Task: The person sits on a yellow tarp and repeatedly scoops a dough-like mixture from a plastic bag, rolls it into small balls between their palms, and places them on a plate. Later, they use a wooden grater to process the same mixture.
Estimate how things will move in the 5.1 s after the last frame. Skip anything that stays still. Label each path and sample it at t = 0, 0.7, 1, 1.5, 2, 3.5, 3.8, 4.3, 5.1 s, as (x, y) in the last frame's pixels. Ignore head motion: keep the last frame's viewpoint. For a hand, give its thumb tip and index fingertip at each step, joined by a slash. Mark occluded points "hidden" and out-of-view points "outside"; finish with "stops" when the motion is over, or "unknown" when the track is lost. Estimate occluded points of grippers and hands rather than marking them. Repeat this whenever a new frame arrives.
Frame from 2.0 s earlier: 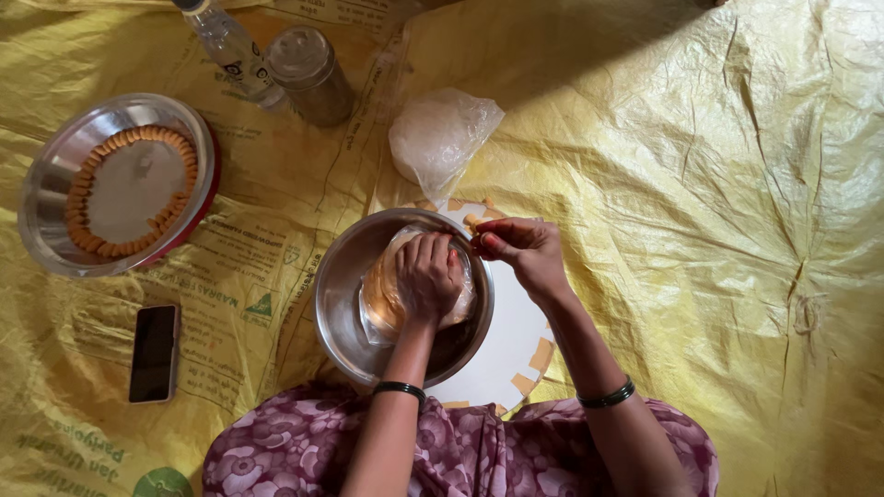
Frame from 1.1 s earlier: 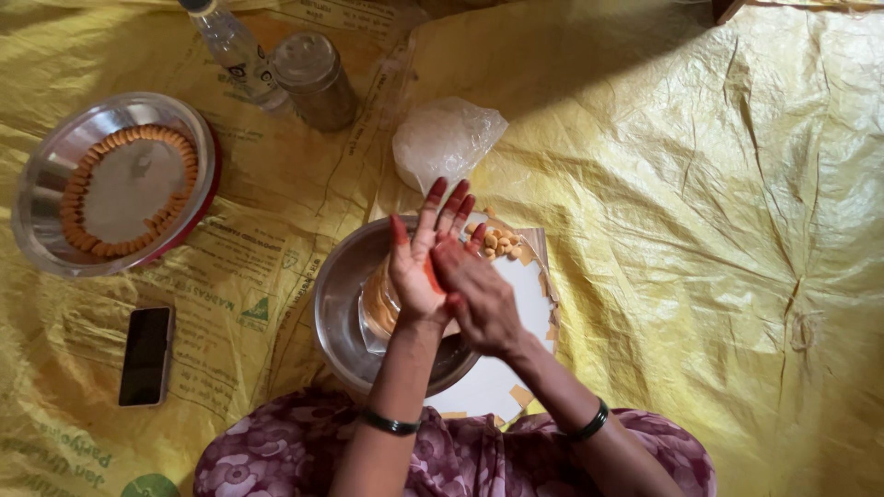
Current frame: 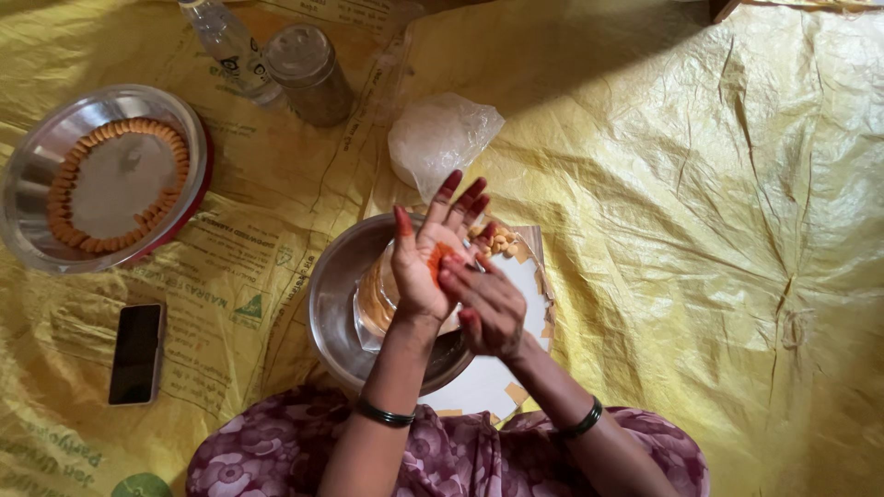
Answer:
right hand: (463, 304)/(443, 268) (460, 299)/(443, 258) (466, 301)/(445, 261) (465, 304)/(457, 246) (471, 309)/(446, 264) (465, 302)/(449, 257) (470, 299)/(451, 257) (475, 289)/(456, 247) (469, 258)/(458, 238)

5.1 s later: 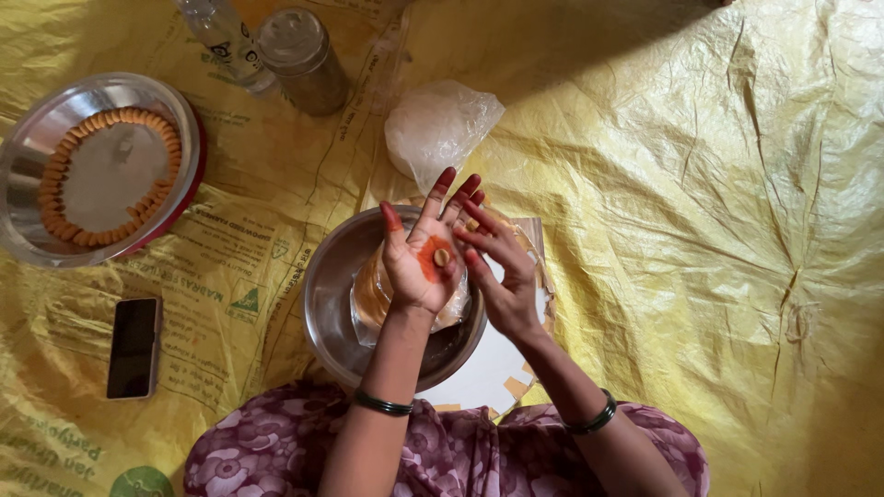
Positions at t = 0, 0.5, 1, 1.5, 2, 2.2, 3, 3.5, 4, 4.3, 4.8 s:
small dough ball: (441, 257) (482, 237) (516, 242) (504, 258) (502, 263) (502, 263) (502, 263) (502, 263) hidden hidden hidden
left hand: (376, 204)/(453, 170) (443, 212)/(456, 192) (448, 270)/(438, 243) (430, 268)/(435, 243) (427, 264)/(429, 243) (430, 265)/(429, 246) (427, 269)/(430, 246) (431, 265)/(429, 246) (425, 266)/(429, 245) stops
right hand: (466, 256)/(456, 235) (486, 241)/(488, 226) (521, 245)/(515, 233) (504, 255)/(496, 248) (442, 277)/(430, 259) (444, 281)/(436, 261) (443, 269)/(440, 253) (442, 270)/(443, 261) (468, 238)/(455, 236) (467, 251)/(458, 241) (465, 254)/(458, 240)

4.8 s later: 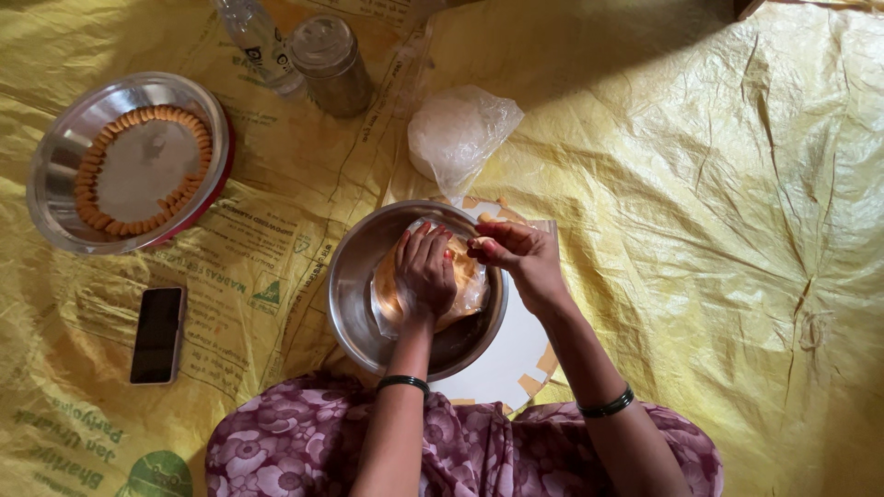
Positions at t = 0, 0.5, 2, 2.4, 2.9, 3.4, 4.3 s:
small dough ball: (475, 243) (490, 238) (480, 245) (487, 237) (488, 233) (487, 236) (507, 222)
left hand: (445, 255)/(448, 234) (445, 254)/(448, 234) (446, 254)/(447, 233) (451, 255)/(451, 234) (469, 226)/(468, 229) (488, 233)/(489, 243) (471, 241)/(471, 244)
right hand: (488, 243)/(482, 229) (490, 237)/(484, 227) (481, 251)/(469, 241) (503, 230)/(485, 227) (497, 239)/(491, 223) (492, 256)/(488, 228) (509, 228)/(504, 221)

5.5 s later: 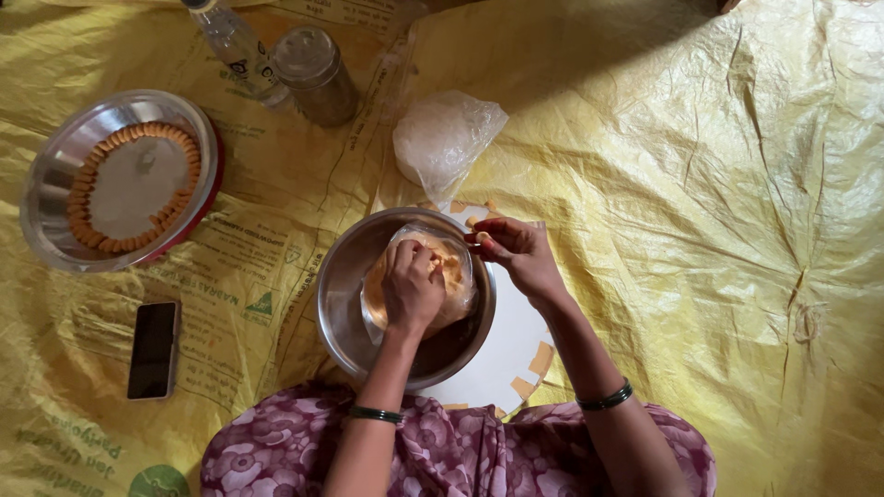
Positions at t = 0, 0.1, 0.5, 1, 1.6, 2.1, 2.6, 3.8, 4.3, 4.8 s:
steel mixing bowl: (406, 298) (406, 298) (406, 298) (406, 298) (397, 313) (414, 343) (379, 402) stops
small dough ball: (482, 237) (481, 236) (473, 244) (478, 249) (496, 261) (482, 327) hidden hidden hidden hidden
left hand: (435, 270)/(432, 260) (433, 267)/(430, 263) (444, 261)/(439, 260) (468, 263)/(470, 250) (462, 359)/(466, 347) (480, 403)/(482, 400) (360, 299)/(441, 270) (339, 277)/(430, 239) (340, 279)/(435, 239) (337, 274)/(427, 236)
right hand: (486, 237)/(477, 226) (484, 236)/(475, 230) (479, 251)/(475, 234) (485, 244)/(479, 238) (503, 264)/(500, 256) (489, 324)/(488, 314) (414, 381)/(414, 355) (409, 374)/(404, 325) (410, 371)/(406, 332) (398, 377)/(400, 319)

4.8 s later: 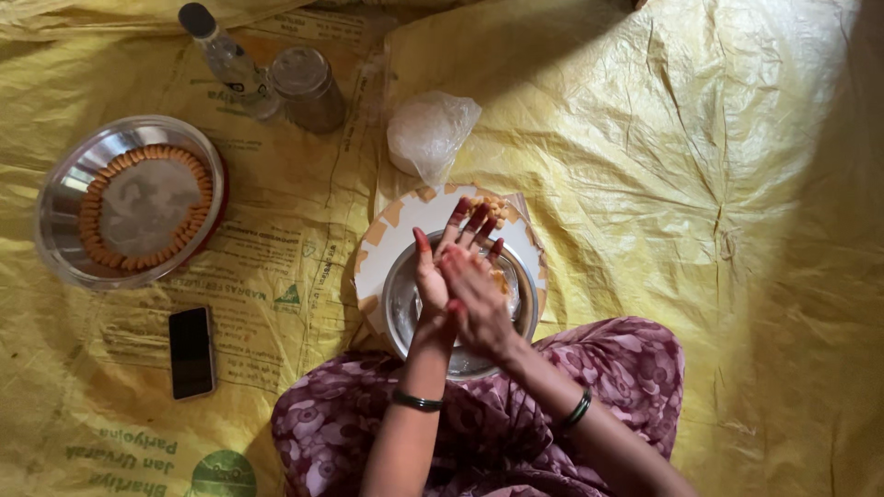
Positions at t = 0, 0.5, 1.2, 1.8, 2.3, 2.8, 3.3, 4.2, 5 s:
left hand: (405, 233)/(462, 202) (403, 236)/(460, 202) (403, 237)/(460, 204) (408, 234)/(462, 205) (395, 232)/(452, 199) (396, 232)/(457, 200) (387, 236)/(450, 200) stops
right hand: (462, 303)/(452, 264) (454, 319)/(445, 280) (455, 322)/(448, 282) (452, 322)/(448, 275) (455, 305)/(458, 258) (459, 307)/(459, 258) (452, 325)/(445, 280) (463, 304)/(456, 265) (458, 270)/(456, 249)

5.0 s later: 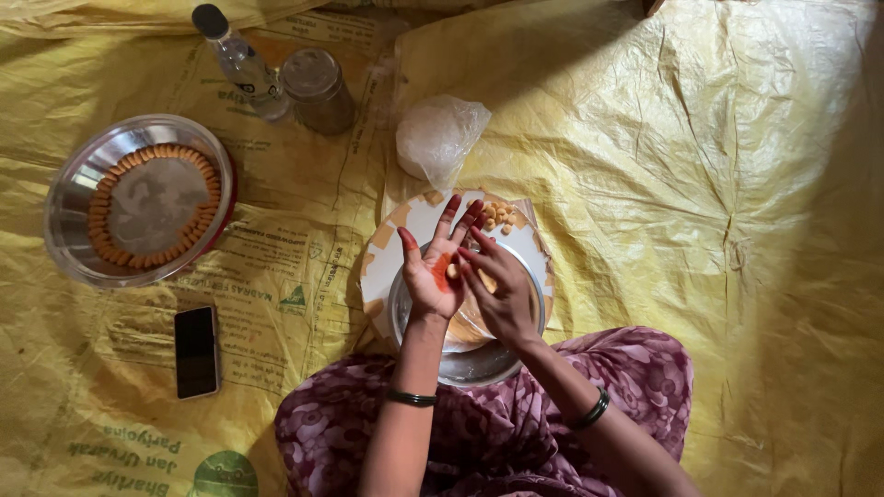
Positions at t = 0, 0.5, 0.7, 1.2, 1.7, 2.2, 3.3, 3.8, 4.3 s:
small dough ball: (452, 271) (518, 229) (535, 228) (507, 227) hidden hidden hidden hidden hidden
left hand: (394, 230)/(458, 197) (483, 254)/(462, 230) (499, 282)/(480, 245) (497, 284)/(486, 251) (498, 277)/(488, 248) (487, 275)/(488, 246) (482, 272)/(478, 249) stops
right hand: (463, 269)/(461, 249) (517, 239)/(521, 225) (533, 228)/(535, 220) (510, 226)/(509, 218) (529, 249)/(522, 237) (507, 284)/(497, 272) (497, 279)/(495, 268) (503, 286)/(498, 279) (499, 274)/(493, 261)

